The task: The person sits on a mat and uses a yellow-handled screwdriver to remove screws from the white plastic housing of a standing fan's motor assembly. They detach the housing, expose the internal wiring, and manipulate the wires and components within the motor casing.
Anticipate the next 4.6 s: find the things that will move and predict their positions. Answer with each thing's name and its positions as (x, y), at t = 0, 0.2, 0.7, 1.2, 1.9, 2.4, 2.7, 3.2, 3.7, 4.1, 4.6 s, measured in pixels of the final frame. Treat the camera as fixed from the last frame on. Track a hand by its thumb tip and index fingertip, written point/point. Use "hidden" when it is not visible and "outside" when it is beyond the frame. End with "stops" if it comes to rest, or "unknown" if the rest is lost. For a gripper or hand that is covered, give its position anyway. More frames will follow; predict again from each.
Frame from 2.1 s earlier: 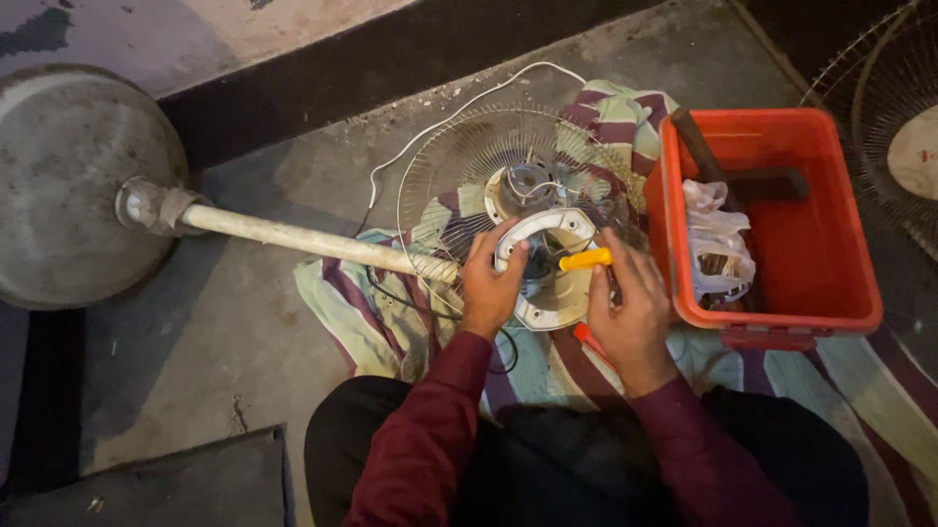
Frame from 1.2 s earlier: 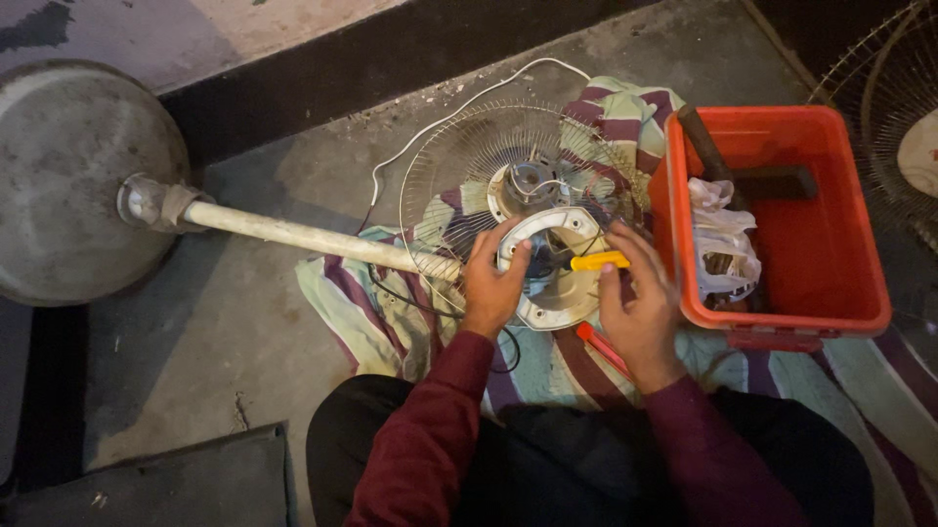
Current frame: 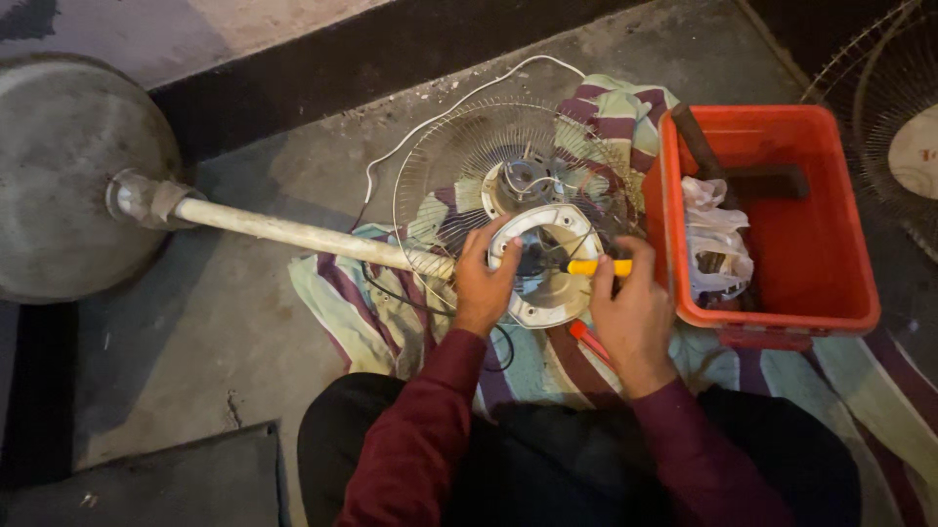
yellow-handled screwdriver: (589, 268) (586, 265) (591, 270) (589, 259) (584, 259) (585, 259) (586, 258) (586, 258) (586, 259) (593, 256) (598, 248)
right hand: (604, 262)/(626, 241) (593, 268)/(605, 249) (615, 260)/(628, 249) (596, 260)/(610, 247) (590, 263)/(607, 249) (591, 261)/(609, 246) (592, 262)/(608, 249) (593, 262)/(609, 247) (594, 260)/(610, 247) (610, 253)/(620, 245) (633, 244)/(638, 240)

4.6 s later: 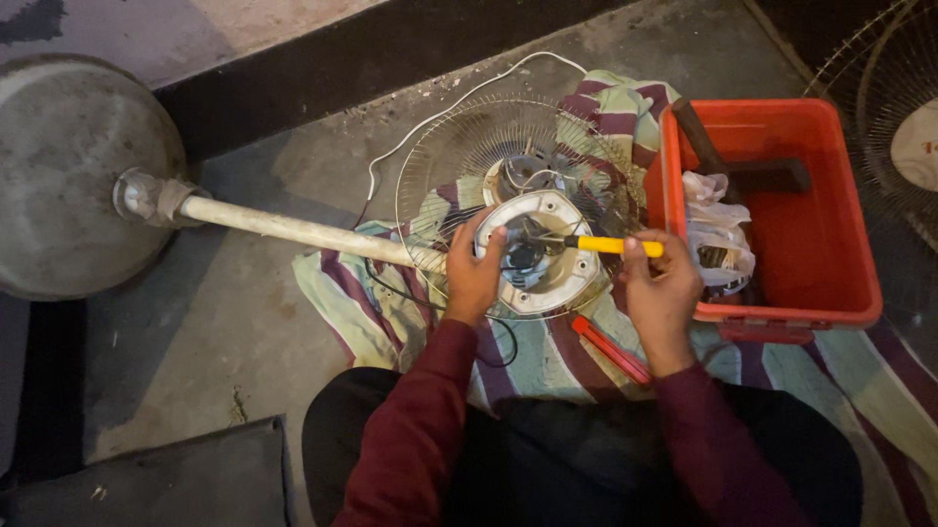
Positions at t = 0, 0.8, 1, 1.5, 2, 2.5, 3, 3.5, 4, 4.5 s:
yellow-handled screwdriver: (595, 244) (584, 252) (599, 247) (621, 234) (587, 252) (610, 259) (625, 237) (702, 205) (708, 227) (767, 255)
white cylindrical capacitor with reddish end: hidden hidden hidden hidden hidden hidden hidden (643, 185) (615, 221) (604, 237)
left hand: (502, 229)/(493, 208) (516, 235)/(508, 213) (515, 234)/(505, 211) (506, 234)/(499, 207) (516, 235)/(512, 208) (512, 233)/(509, 206) (512, 253)/(525, 207) (503, 265)/(537, 220) (502, 263)/(530, 218) (506, 258)/(528, 218)
right hand: (630, 240)/(634, 235) (596, 253)/(606, 244) (620, 250)/(630, 241) (643, 244)/(652, 240) (607, 251)/(617, 245) (656, 239)/(643, 246) (671, 233)/(657, 234) (745, 227)/(731, 223) (769, 221)/(760, 219) (851, 233)/(831, 220)

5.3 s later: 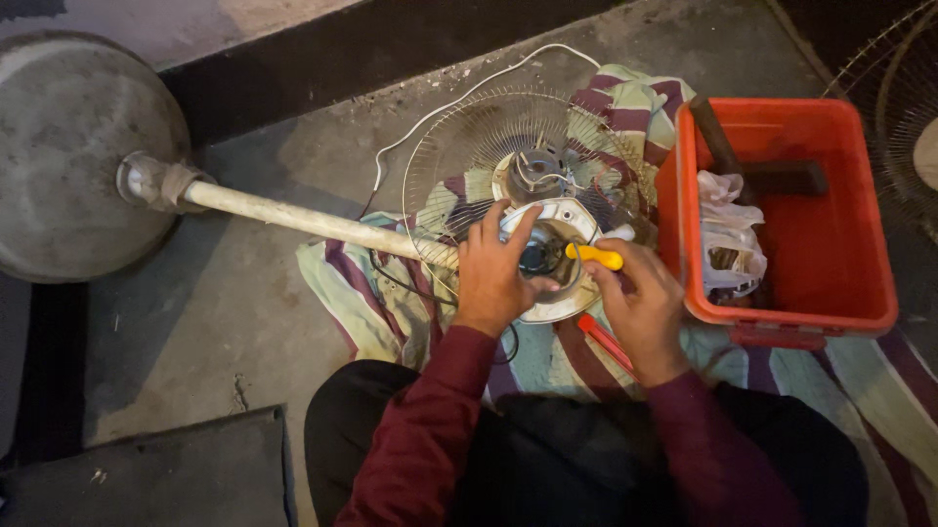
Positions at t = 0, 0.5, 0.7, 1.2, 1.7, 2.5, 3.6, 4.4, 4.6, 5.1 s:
yellow-handled screwdriver: (589, 255) (585, 257) (586, 257) (584, 257) (580, 257) (678, 271) (651, 336) (643, 305) (640, 312) (644, 306)
white plastic motor housing: (551, 261) (552, 260) (553, 261) (553, 261) (553, 260) (557, 264) (578, 277) stops
left hand: (558, 292)/(538, 205) (558, 292)/(540, 204) (558, 290)/(540, 205) (559, 292)/(543, 205) (559, 291)/(540, 205) (519, 260)/(535, 210) (531, 267)/(549, 241) (528, 267)/(542, 233) (529, 273)/(544, 234) (533, 271)/(550, 239)
right hand: (592, 263)/(604, 243) (591, 263)/(601, 245) (591, 263)/(602, 245) (589, 265)/(600, 248) (582, 264)/(595, 246) (682, 271)/(705, 258) (564, 279)/(564, 277) (561, 276)/(560, 268) (559, 276)/(560, 267) (554, 282)/(558, 274)

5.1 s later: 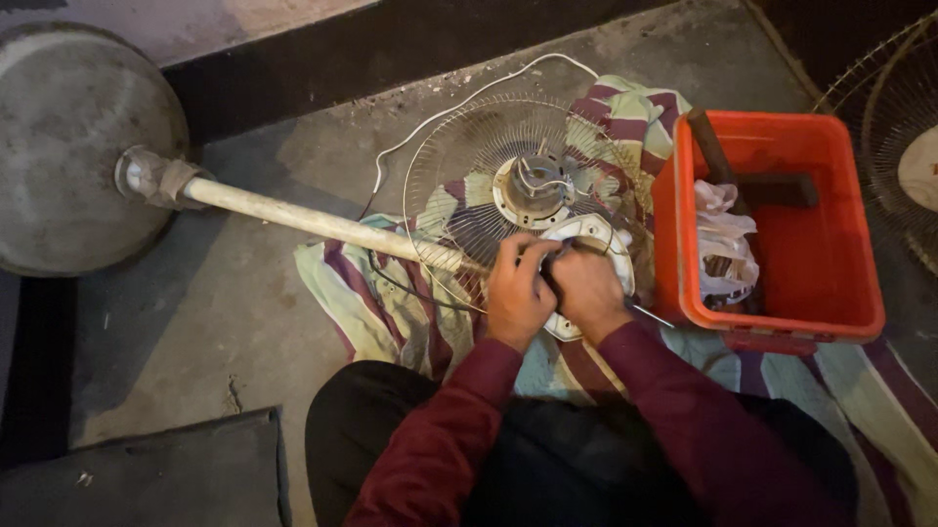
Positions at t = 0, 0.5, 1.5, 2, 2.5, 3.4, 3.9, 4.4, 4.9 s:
yellow-handled screwdriver: (642, 310) (642, 319) (646, 311) (644, 311) (642, 307) (615, 297) (644, 306) (603, 322) (599, 326)
white plastic motor housing: (580, 275) (582, 279) (582, 275) (580, 273) (579, 270) (564, 272) (545, 249) (548, 257) (549, 275)
left hand: (535, 275)/(553, 244) (542, 277)/(558, 248) (539, 275)/(555, 244) (534, 266)/(549, 237) (528, 269)/(545, 236) (515, 265)/(531, 233) (492, 263)/(504, 225) (516, 248)/(499, 209) (513, 260)/(503, 239)
right hand: (554, 286)/(558, 279) (552, 284)/(556, 275) (559, 283)/(559, 269) (558, 279)/(556, 263) (560, 279)/(557, 266) (582, 280)/(584, 267) (610, 303)/(618, 295) (582, 337)/(584, 326) (586, 341)/(581, 325)

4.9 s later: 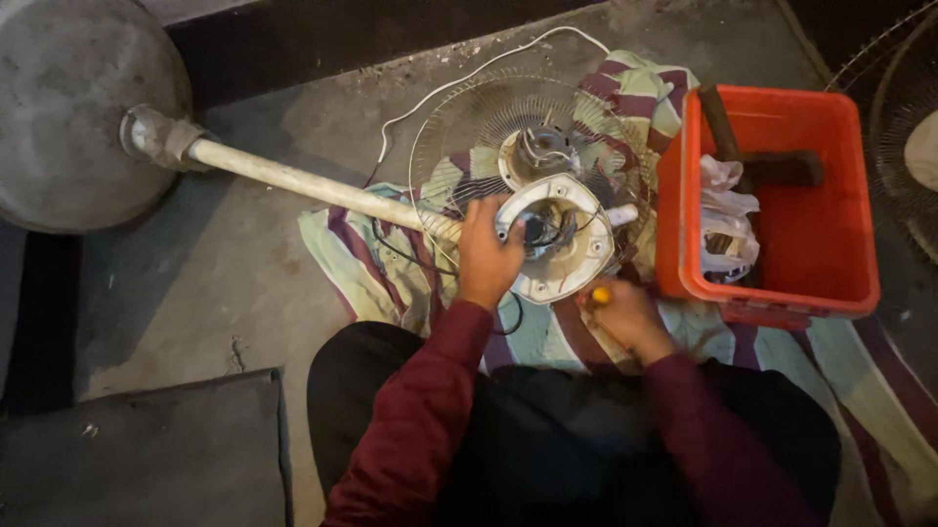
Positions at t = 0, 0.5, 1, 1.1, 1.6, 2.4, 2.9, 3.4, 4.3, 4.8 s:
yellow-handled screwdriver: (601, 296) (625, 335) hidden hidden hidden (616, 286) (656, 277) (653, 271) (648, 266) (700, 282)
white plastic motor housing: (554, 239) (557, 262) (553, 270) (552, 271) (559, 279) (544, 247) (530, 230) stops
white cylindrical capacitor with reddish end: (621, 215) (621, 215) (621, 215) (621, 215) (621, 215) (610, 258) (601, 292) (621, 281) (615, 282) (602, 293)
left hand: (519, 222)/(510, 201) (534, 273)/(527, 244) (575, 322)/(589, 303) (583, 329)/(596, 310) (589, 342)/(600, 326) (511, 239)/(521, 208) (491, 225)/(490, 196) (490, 228)/(489, 197) (495, 231)/(497, 199) (498, 230)/(499, 196)
right hand: (588, 309)/(583, 294) (594, 273)/(587, 268) (592, 301)/(602, 276) (594, 299)/(600, 276) (603, 303)/(603, 290) (589, 282)/(594, 257) (627, 251)/(632, 257) (622, 249)/(629, 251) (622, 251)/(625, 235) (784, 246)/(768, 209)

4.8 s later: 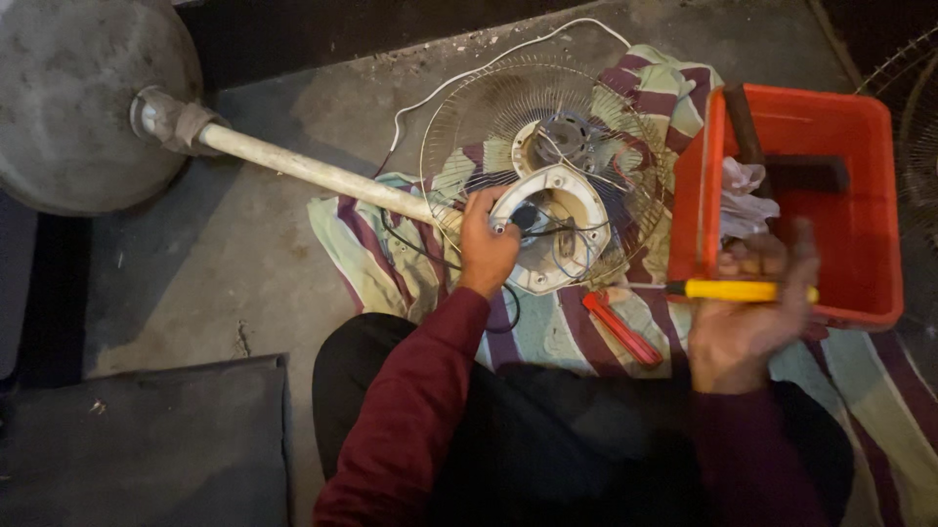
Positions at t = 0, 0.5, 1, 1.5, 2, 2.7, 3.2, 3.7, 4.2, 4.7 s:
yellow-handled screwdriver: (715, 290) (615, 229) (591, 232) (597, 230) (578, 240) (582, 238) (585, 239) (585, 237) (577, 236) (588, 230)
left hand: (510, 227)/(512, 192) (515, 223)/(517, 187) (520, 194)/(509, 167) (521, 198)/(511, 168) stops
right hand: (805, 257)/(790, 218) (651, 205)/(648, 198) (585, 235)/(601, 218) (596, 232)/(613, 219) (571, 244)/(587, 228) (574, 242)/(590, 226) (577, 243)/(592, 229) (577, 242)/(594, 225) (582, 244)/(591, 220) (599, 234)/(610, 218)

